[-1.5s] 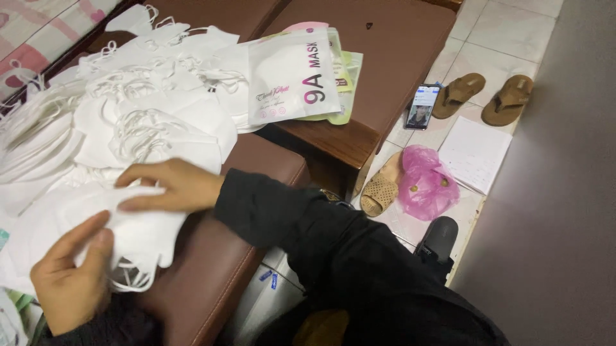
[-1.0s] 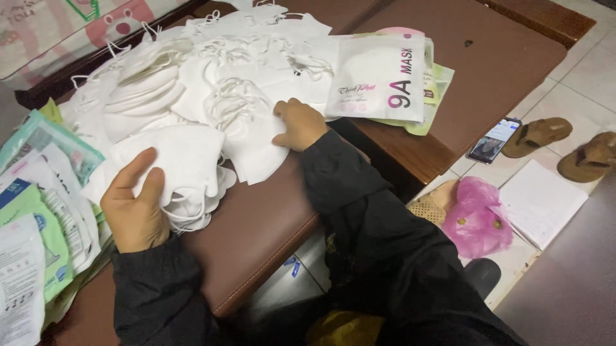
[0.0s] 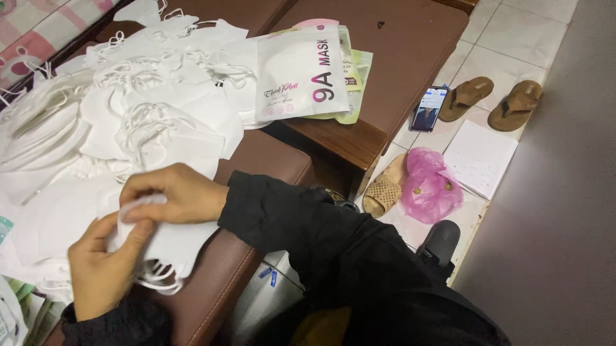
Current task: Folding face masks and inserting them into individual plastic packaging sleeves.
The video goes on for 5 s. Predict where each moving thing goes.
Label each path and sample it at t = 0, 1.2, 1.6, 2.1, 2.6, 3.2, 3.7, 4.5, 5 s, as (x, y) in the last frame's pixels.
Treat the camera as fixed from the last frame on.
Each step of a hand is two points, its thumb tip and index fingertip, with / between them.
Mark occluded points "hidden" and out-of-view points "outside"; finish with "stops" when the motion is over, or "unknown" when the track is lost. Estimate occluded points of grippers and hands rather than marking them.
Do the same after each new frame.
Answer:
stack of white face masks: (159, 240) (74, 219) (139, 238) (77, 227) (83, 221) (112, 236) (109, 220) (66, 225) (70, 221)
white face mask: (178, 144) (154, 186) (170, 235) hidden hidden hidden hidden hidden hidden
white face mask: hidden hidden (174, 152) (174, 152) (175, 159) (175, 220) hidden hidden hidden
left hand: (146, 223)/(137, 215) (20, 238)/(3, 228) (102, 220)/(120, 213) (40, 234)/outside (39, 234)/(31, 219) (69, 221)/(89, 216) (84, 218)/(67, 216) (30, 234)/(21, 225) (39, 234)/(28, 222)
right hand: (127, 218)/(126, 210) (158, 173)/(151, 156) (151, 237)/(147, 221) (183, 148)/(185, 134) (201, 152)/(200, 143) (157, 216)/(145, 199) (161, 156)/(160, 146) (197, 168)/(199, 136) (203, 155)/(203, 153)

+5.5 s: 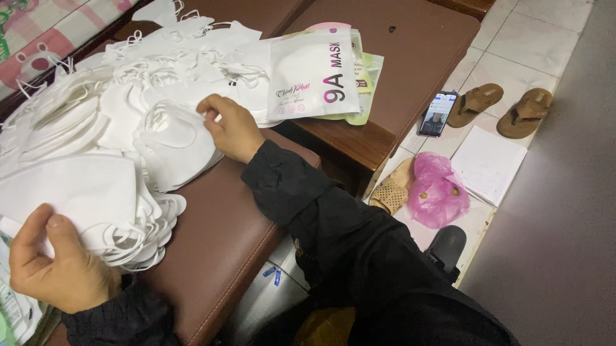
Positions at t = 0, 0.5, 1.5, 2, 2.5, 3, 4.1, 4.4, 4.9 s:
stack of white face masks: (87, 209) (88, 206) (129, 219) (92, 218) (108, 211) (98, 210) (92, 219) (85, 219) (95, 216)
white face mask: (178, 146) (184, 147) (137, 196) hidden hidden hidden hidden hidden hidden
left hand: (60, 221)/(46, 208) (59, 220)/(45, 207) (92, 213)/(84, 216) (57, 228)/outside (70, 221)/(51, 208) (56, 224)/(43, 213) (27, 232)/(34, 239) (33, 229)/(30, 236) (35, 229)/(32, 239)
right hand: (210, 121)/(201, 114) (206, 148)/(195, 125) (187, 149)/(181, 133) (204, 161)/(210, 137) (214, 154)/(215, 143) (184, 126)/(180, 118) (198, 165)/(199, 137) (203, 168)/(201, 135) (191, 128)/(187, 121)

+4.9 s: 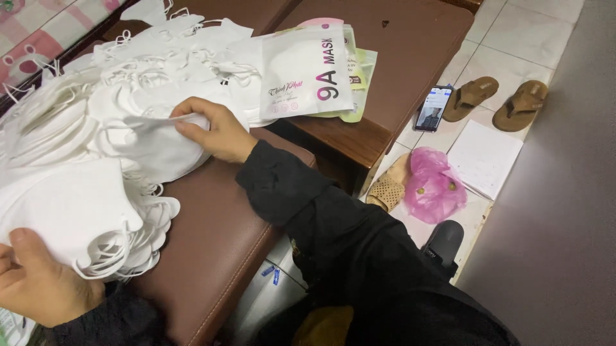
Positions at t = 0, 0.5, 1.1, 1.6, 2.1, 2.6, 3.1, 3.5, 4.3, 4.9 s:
stack of white face masks: (82, 218) (135, 234) (164, 243) (97, 220) (85, 220) (89, 218) (90, 217) (88, 216) (85, 220) (163, 249)
white face mask: (159, 146) (178, 218) (178, 241) hidden hidden hidden hidden hidden hidden hidden
white face mask: hidden hidden (169, 145) (169, 145) (169, 145) (169, 157) (166, 157) (168, 162) (161, 157) (163, 240)
left hand: (20, 233)/(17, 244) (105, 214)/(99, 214) (128, 222)/(129, 221) (60, 220)/(48, 222) (41, 226)/(27, 236) (51, 223)/(35, 221) (51, 222)/(37, 229) (52, 221)/(33, 213) (42, 225)/(24, 228) (143, 239)/(140, 222)
right hand: (177, 126)/(173, 120) (165, 219)/(147, 203) (149, 225)/(121, 189) (196, 142)/(190, 125) (193, 157)/(191, 123) (192, 148)/(194, 134) (200, 152)/(197, 140) (186, 156)/(191, 145) (175, 163)/(166, 156) (146, 247)/(132, 219)

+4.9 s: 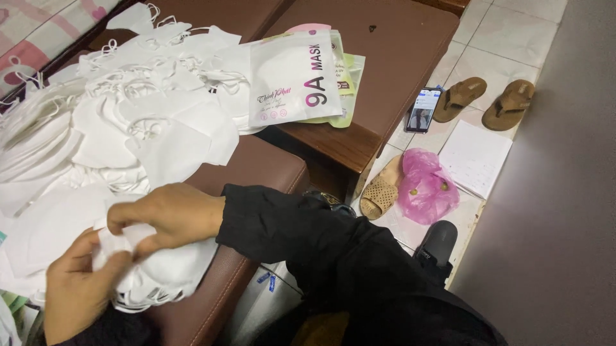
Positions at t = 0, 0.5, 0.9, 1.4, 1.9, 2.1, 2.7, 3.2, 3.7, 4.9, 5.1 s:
stack of white face masks: (154, 259) (137, 239) (159, 227) (129, 219) (149, 217) (144, 214) (105, 173) (119, 204) (140, 209) (123, 224) (135, 227)
left hand: (134, 249)/(131, 233) (120, 237)/(58, 207) (157, 245)/(98, 200) (131, 230)/(61, 206) (146, 229)/(119, 206) (146, 228)/(101, 201) (122, 228)/(40, 200) (143, 225)/(121, 208) (154, 222)/(106, 193) (114, 224)/(30, 210) (98, 220)/(91, 203)
right hand: (137, 258)/(121, 230) (143, 246)/(117, 195) (162, 230)/(141, 188) (144, 218)/(142, 198) (162, 217)/(153, 196) (165, 217)/(150, 188) (136, 176)/(130, 157) (145, 214)/(122, 144) (152, 220)/(115, 167) (138, 225)/(103, 172) (134, 231)/(99, 175)

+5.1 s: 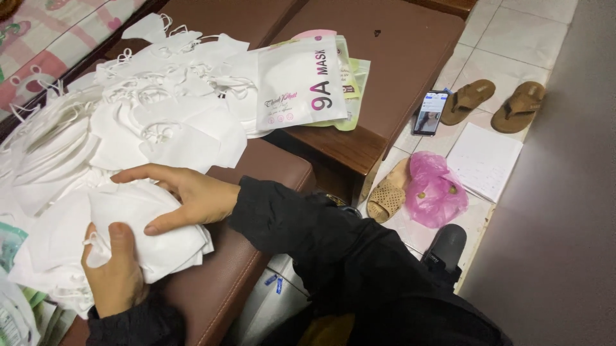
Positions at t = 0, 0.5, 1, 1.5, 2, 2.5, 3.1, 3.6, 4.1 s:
stack of white face masks: (149, 229) (130, 241) (129, 243) (128, 246) (131, 242) (129, 241) (127, 244) (124, 246) (136, 240)
left hand: (115, 222)/(109, 206) (60, 228)/(114, 210) (55, 232)/(106, 206) (58, 232)/(107, 202) (59, 230)/(107, 201) (55, 232)/(105, 202) (61, 229)/(110, 199) (50, 231)/(106, 198) (70, 232)/(110, 205)
right hand: (148, 232)/(116, 180) (142, 211)/(124, 179) (143, 217)/(122, 191) (148, 223)/(138, 216) (150, 221)/(136, 209) (152, 224)/(130, 200) (149, 223)/(125, 204) (151, 229)/(128, 204) (151, 228)/(135, 213)

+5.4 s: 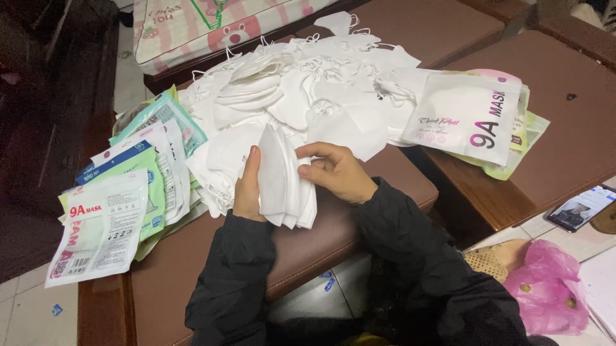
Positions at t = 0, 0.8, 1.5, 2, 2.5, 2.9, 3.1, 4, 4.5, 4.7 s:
stack of white face masks: (287, 178) (288, 177) (291, 176) (303, 156) (300, 169) (299, 165) (306, 138) (301, 162) (298, 171) (298, 174)
left hand: (254, 153)/(275, 148) (257, 153)/(275, 146) (258, 150)/(272, 147) (288, 165)/(252, 144) (326, 196)/(304, 144) (318, 182)/(283, 139) (301, 171)/(267, 136) (315, 187)/(306, 167) (304, 186)/(302, 170) (301, 190)/(301, 177)
right hand: (302, 171)/(295, 156) (301, 172)/(295, 148) (303, 162)/(300, 131) (314, 163)/(315, 139) (316, 180)/(306, 172) (307, 169)/(303, 148) (315, 147)/(315, 129) (316, 180)/(315, 155) (321, 176)/(317, 166) (323, 177)/(317, 167)

